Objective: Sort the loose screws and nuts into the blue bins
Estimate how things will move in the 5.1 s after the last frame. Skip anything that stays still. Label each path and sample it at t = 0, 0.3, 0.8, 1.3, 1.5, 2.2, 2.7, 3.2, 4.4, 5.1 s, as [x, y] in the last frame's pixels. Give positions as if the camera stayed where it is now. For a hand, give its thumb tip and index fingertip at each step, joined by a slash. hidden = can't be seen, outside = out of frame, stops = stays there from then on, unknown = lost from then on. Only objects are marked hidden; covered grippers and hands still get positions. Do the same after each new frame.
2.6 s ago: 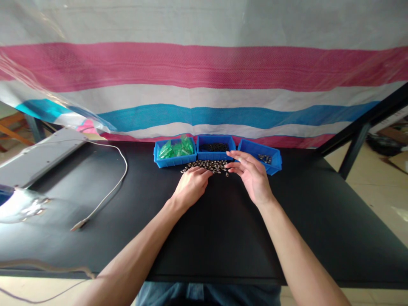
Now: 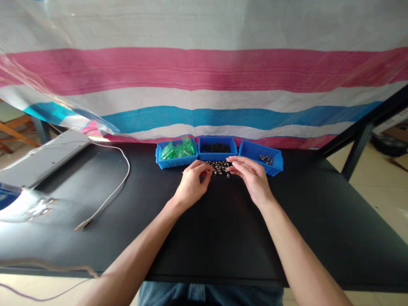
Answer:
pile of small metal screws and nuts: [218, 167] [218, 167] [218, 167] [218, 167] [218, 167] [214, 168] [213, 168] [211, 168] [207, 169] [212, 171]
small metal fastener: [212, 170] [213, 172] [219, 172] [226, 169] hidden hidden hidden hidden hidden hidden
left hand: [210, 172]/[216, 172] [215, 171]/[211, 169] [221, 174]/[215, 168] [211, 170]/[213, 168] [208, 173]/[213, 172] [207, 173]/[212, 173] [207, 174]/[213, 173] [202, 165]/[206, 162] [199, 172]/[204, 162] [211, 179]/[209, 165]
right hand: [232, 161]/[229, 159] [227, 167]/[224, 164] [223, 173]/[221, 171] [232, 164]/[227, 164] [241, 159]/[237, 147] [228, 167]/[224, 164] [224, 169]/[221, 164] [223, 168]/[225, 163] [225, 166]/[221, 160] [225, 176]/[221, 165]

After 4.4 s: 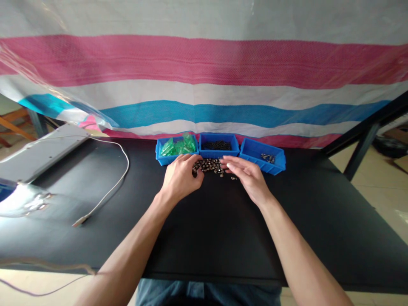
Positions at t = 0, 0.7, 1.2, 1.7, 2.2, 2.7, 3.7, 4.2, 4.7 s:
pile of small metal screws and nuts: [209, 167] [214, 169] [216, 169] stops
small metal fastener: hidden hidden hidden hidden hidden hidden hidden [212, 171] [221, 170]
left hand: [200, 170]/[205, 160] [212, 177]/[210, 163] [216, 173]/[209, 160] [197, 172]/[204, 161] [192, 173]/[199, 172] [217, 171]/[213, 166] [203, 182]/[208, 180] [213, 172]/[214, 172] [222, 172]/[214, 164]
right hand: [227, 164]/[222, 158] [226, 174]/[223, 163] [230, 173]/[224, 159] [232, 173]/[224, 158] [229, 171]/[224, 158] [224, 176]/[220, 166] [251, 154]/[250, 143] [236, 161]/[232, 155] [223, 174]/[221, 169]

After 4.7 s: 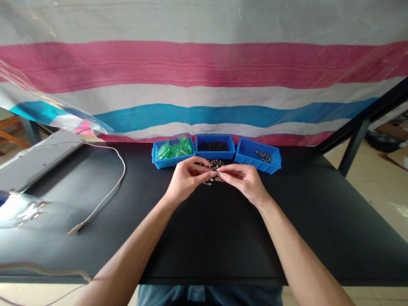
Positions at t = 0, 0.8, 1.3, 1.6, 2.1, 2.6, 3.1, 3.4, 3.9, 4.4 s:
small metal fastener: hidden hidden hidden hidden hidden hidden [202, 169] [205, 169] [214, 171] [216, 171]
left hand: [218, 174]/[210, 166] [198, 175]/[204, 171] [199, 174]/[207, 168] [210, 170]/[209, 164] [215, 173]/[212, 158] [200, 175]/[206, 174] [201, 170]/[204, 168] [206, 169]/[208, 167] [216, 172]/[210, 163] [216, 171]/[210, 165]
right hand: [219, 175]/[217, 170] [243, 155]/[249, 143] [236, 159]/[237, 150] [227, 163]/[224, 159] [217, 174]/[214, 172] [247, 155]/[251, 146] [241, 157]/[240, 150] [236, 158]/[233, 155] [218, 171]/[215, 167] [219, 171]/[214, 168]

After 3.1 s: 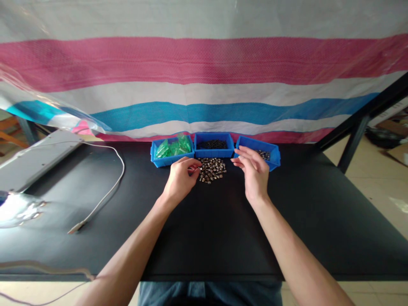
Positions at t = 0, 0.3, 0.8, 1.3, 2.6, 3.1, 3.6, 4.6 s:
small metal fastener: [200, 167] [203, 167] [212, 169] [214, 169] hidden hidden hidden hidden
small metal fastener: hidden hidden hidden hidden [203, 169] [215, 169] hidden hidden
left hand: [199, 169]/[203, 166] [204, 167]/[206, 165] [214, 170]/[208, 161] [214, 169]/[208, 163] [205, 169]/[206, 170] [217, 169]/[207, 167] [206, 181]/[210, 177] [207, 171]/[211, 164]
right hand: [239, 155]/[238, 148] [234, 156]/[231, 153] [216, 169]/[213, 165] [217, 168]/[213, 166] [235, 156]/[232, 155] [219, 167]/[212, 167] [251, 152]/[246, 147] [241, 153]/[235, 153]

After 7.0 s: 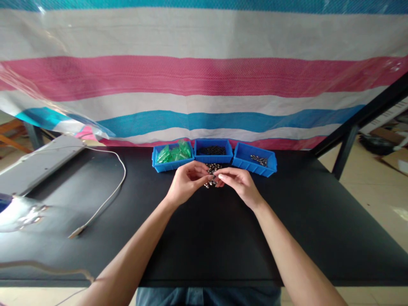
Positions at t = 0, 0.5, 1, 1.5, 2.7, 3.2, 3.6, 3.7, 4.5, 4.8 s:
small metal fastener: hidden hidden hidden [203, 175] [216, 174] hidden hidden hidden hidden hidden
left hand: [215, 177]/[209, 171] [218, 175]/[211, 172] [201, 178]/[205, 176] [202, 176]/[205, 174] [214, 172]/[210, 171] [198, 177]/[205, 173] [196, 178]/[200, 180] [196, 179]/[200, 180] [212, 182]/[203, 164] [212, 179]/[199, 161]
right hand: [219, 175]/[213, 175] [221, 174]/[215, 176] [257, 158]/[251, 154] [243, 159]/[239, 155] [221, 173]/[216, 174] [248, 160]/[250, 149] [242, 161]/[241, 152] [241, 161]/[241, 153] [213, 179]/[210, 176] [213, 178]/[211, 176]

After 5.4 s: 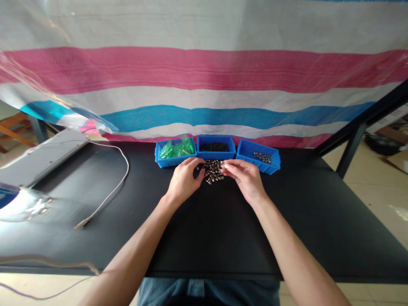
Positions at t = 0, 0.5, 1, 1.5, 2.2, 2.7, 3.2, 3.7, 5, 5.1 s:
small metal fastener: hidden hidden [206, 166] [215, 170] [221, 170] hidden hidden hidden hidden hidden
small metal fastener: hidden hidden hidden hidden hidden hidden hidden [208, 169] [219, 174] [218, 169]
left hand: [206, 171]/[208, 164] [196, 170]/[202, 168] [205, 165]/[207, 166] [215, 169]/[208, 160] [212, 168]/[213, 165] [203, 173]/[209, 171] [203, 175]/[206, 173] [208, 169]/[210, 170] [220, 175]/[215, 161] [215, 169]/[213, 164]
right hand: [225, 166]/[225, 162] [246, 157]/[246, 149] [230, 162]/[228, 157] [219, 172]/[215, 167] [227, 166]/[222, 168] [258, 157]/[260, 147] [246, 156]/[244, 152] [239, 158]/[236, 155] [221, 174]/[216, 172] [224, 169]/[220, 168]

